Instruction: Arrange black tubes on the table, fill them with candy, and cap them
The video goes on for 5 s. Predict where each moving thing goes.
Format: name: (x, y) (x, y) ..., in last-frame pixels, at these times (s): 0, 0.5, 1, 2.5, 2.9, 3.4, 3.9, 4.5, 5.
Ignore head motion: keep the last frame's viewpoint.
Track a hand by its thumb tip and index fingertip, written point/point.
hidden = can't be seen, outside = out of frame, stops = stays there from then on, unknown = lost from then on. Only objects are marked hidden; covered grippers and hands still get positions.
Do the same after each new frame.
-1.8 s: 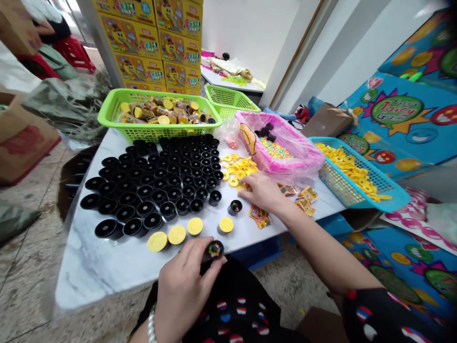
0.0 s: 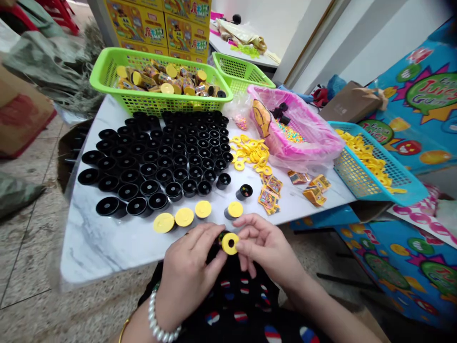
black candy tube: (220, 242) (220, 246) (222, 245) (224, 247) (225, 245) (226, 245) (219, 227) (218, 224) (218, 221)
yellow flip cap: (230, 243) (226, 241) (229, 240) (227, 239) (227, 238) (228, 238) (218, 220) stops
black candy tube: (244, 192) (244, 192) (244, 192) (244, 192) (244, 192) (244, 192) (244, 192) (244, 192) (270, 229)
yellow flip cap: hidden hidden hidden hidden hidden hidden hidden (273, 160) (291, 198)
left hand: (224, 245)/(227, 229) (225, 246)/(226, 232) (227, 245)/(229, 236) (230, 248)/(232, 228) (232, 247)/(234, 236) (234, 246)/(232, 232) (222, 233)/(221, 231) (247, 217)/(243, 203) (260, 226)/(268, 220)
right hand: (237, 245)/(236, 232) (226, 236)/(229, 237) (229, 232)/(233, 236) (238, 236)/(246, 244) (225, 235)/(237, 236) (226, 237)/(237, 236) (238, 221)/(242, 230) (271, 164)/(270, 160) (296, 195)/(291, 193)

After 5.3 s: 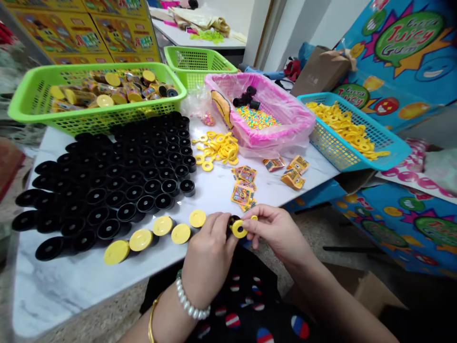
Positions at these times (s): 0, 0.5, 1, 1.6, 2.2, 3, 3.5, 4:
black candy tube: (233, 224) (231, 229) (235, 229) (232, 233) (233, 233) (218, 227) (199, 207) (199, 207)
yellow flip cap: (240, 229) (231, 224) (232, 220) (231, 227) (232, 227) (218, 223) (198, 203) (198, 203)
black tube with yellow cap: (198, 220) (198, 220) (198, 220) (198, 220) (198, 220) (198, 220) (198, 220) (174, 216)
left hand: (233, 230)/(234, 218) (232, 232)/(233, 225) (235, 222)/(242, 222) (238, 235)/(241, 217) (234, 234)/(240, 218) (222, 246)/(214, 214) (225, 247)/(228, 239) (179, 249)/(165, 228)
right hand: (241, 221)/(244, 221) (234, 218)/(242, 219) (234, 217)/(243, 220) (248, 209)/(241, 218) (234, 223)/(234, 213) (223, 228)/(214, 208) (248, 188)/(240, 181) (181, 223)/(182, 218)

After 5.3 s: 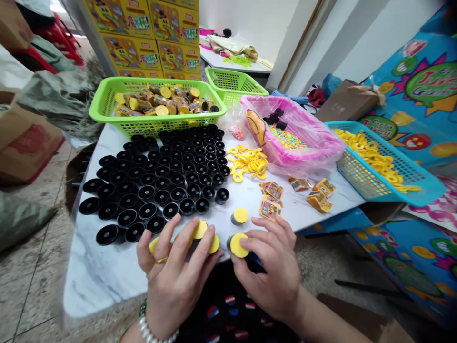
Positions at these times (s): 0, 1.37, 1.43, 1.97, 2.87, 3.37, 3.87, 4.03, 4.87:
black tube with yellow cap: (238, 245) (227, 225) stops
left hand: (211, 245)/(212, 229) (256, 295)/(260, 282) (259, 292)/(263, 280) (271, 269)/(271, 271) (269, 284)/(268, 281) (282, 270)/(280, 260) (284, 262)/(267, 240) (279, 265)/(267, 243) (269, 277)/(265, 264)
right hand: (242, 246)/(244, 245) (284, 203)/(285, 208) (285, 203)/(283, 208) (291, 203)/(285, 197) (293, 209)/(294, 194) (293, 204)/(288, 207) (278, 231)/(266, 221) (274, 233)/(263, 219) (269, 202)/(269, 201)

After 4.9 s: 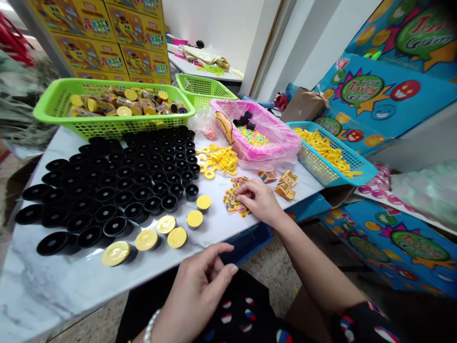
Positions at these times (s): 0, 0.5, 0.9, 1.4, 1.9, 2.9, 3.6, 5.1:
black candy tube: (179, 240) (179, 240) (179, 240) (179, 240) (179, 240) (179, 240) (177, 253) (186, 288)
yellow flip cap: (177, 237) (177, 237) (177, 237) (177, 237) (177, 237) (177, 237) (174, 246) (197, 282)
printed yellow label sleeve: (236, 197) (221, 255) (197, 294) (192, 293) (182, 294) (178, 295) (146, 317) (158, 307)
left hand: (234, 265)/(234, 254) (220, 275)/(219, 266) (182, 299)/(185, 314) (168, 325)/(173, 317) (167, 324)/(167, 317) (164, 324)/(165, 315) (141, 321)/(146, 311) (157, 306)/(161, 310)
right hand: (239, 197)/(238, 195) (224, 256)/(229, 241) (198, 289)/(206, 295) (191, 294)/(196, 299) (186, 294)/(188, 299) (181, 297)/(183, 299) (176, 261)/(177, 259) (185, 305)/(186, 284)

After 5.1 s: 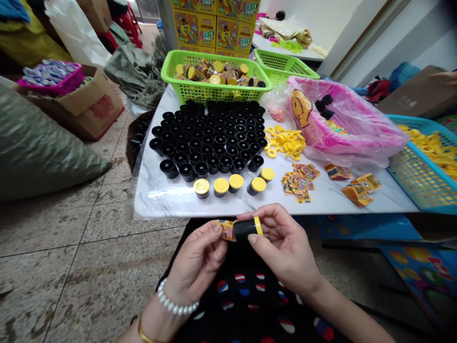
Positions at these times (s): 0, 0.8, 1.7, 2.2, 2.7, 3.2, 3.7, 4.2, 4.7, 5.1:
black candy tube: (245, 229) (238, 242) (237, 239) (260, 241) (269, 242) (257, 234) (255, 220) (254, 224) (251, 229) (253, 228)
yellow flip cap: (258, 227) (252, 246) (251, 241) (283, 247) (293, 251) (277, 238) (271, 225) (270, 230) (267, 233) (268, 229)
printed yellow label sleeve: (226, 231) (232, 241) (237, 239) (268, 245) (284, 244) (264, 232) (260, 216) (258, 220) (254, 226) (256, 225)
left hand: (227, 228)/(226, 234) (239, 263)/(233, 226) (247, 247)/(243, 232) (285, 254)/(279, 228) (292, 255)/(303, 237) (275, 249)/(279, 227) (271, 223)/(270, 213) (274, 224)/(268, 219) (263, 233)/(265, 221) (266, 231)/(272, 220)
right hand: (249, 237)/(252, 222) (252, 253)/(249, 237) (254, 248)/(254, 234) (290, 260)/(303, 245) (307, 269)/(328, 259) (282, 229)/(279, 237) (281, 233)/(280, 213) (273, 239)/(274, 225) (271, 244)/(271, 222) (272, 235)/(270, 228)

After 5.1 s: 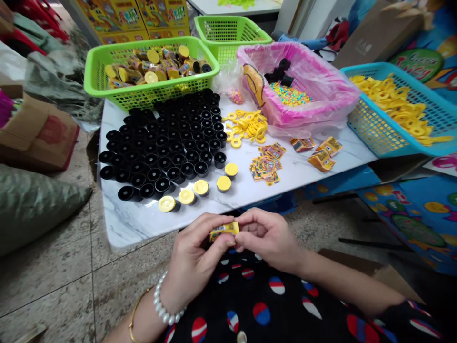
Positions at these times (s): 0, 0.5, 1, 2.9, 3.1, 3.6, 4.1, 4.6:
yellow flip cap: (236, 229) (236, 240) hidden hidden hidden hidden hidden hidden
printed yellow label sleeve: hidden hidden hidden (267, 168) (261, 183) (225, 241) (225, 230) (213, 235)
left hand: (231, 234)/(235, 222) (235, 235)/(232, 233) (231, 230)/(234, 226) unknown
right hand: (236, 237)/(236, 229) (236, 248)/(236, 234) (235, 245)/(227, 229) (272, 165)/(270, 167) (269, 189)/(263, 185) (225, 240)/(223, 232) (227, 226)/(234, 239) (216, 241)/(226, 251)

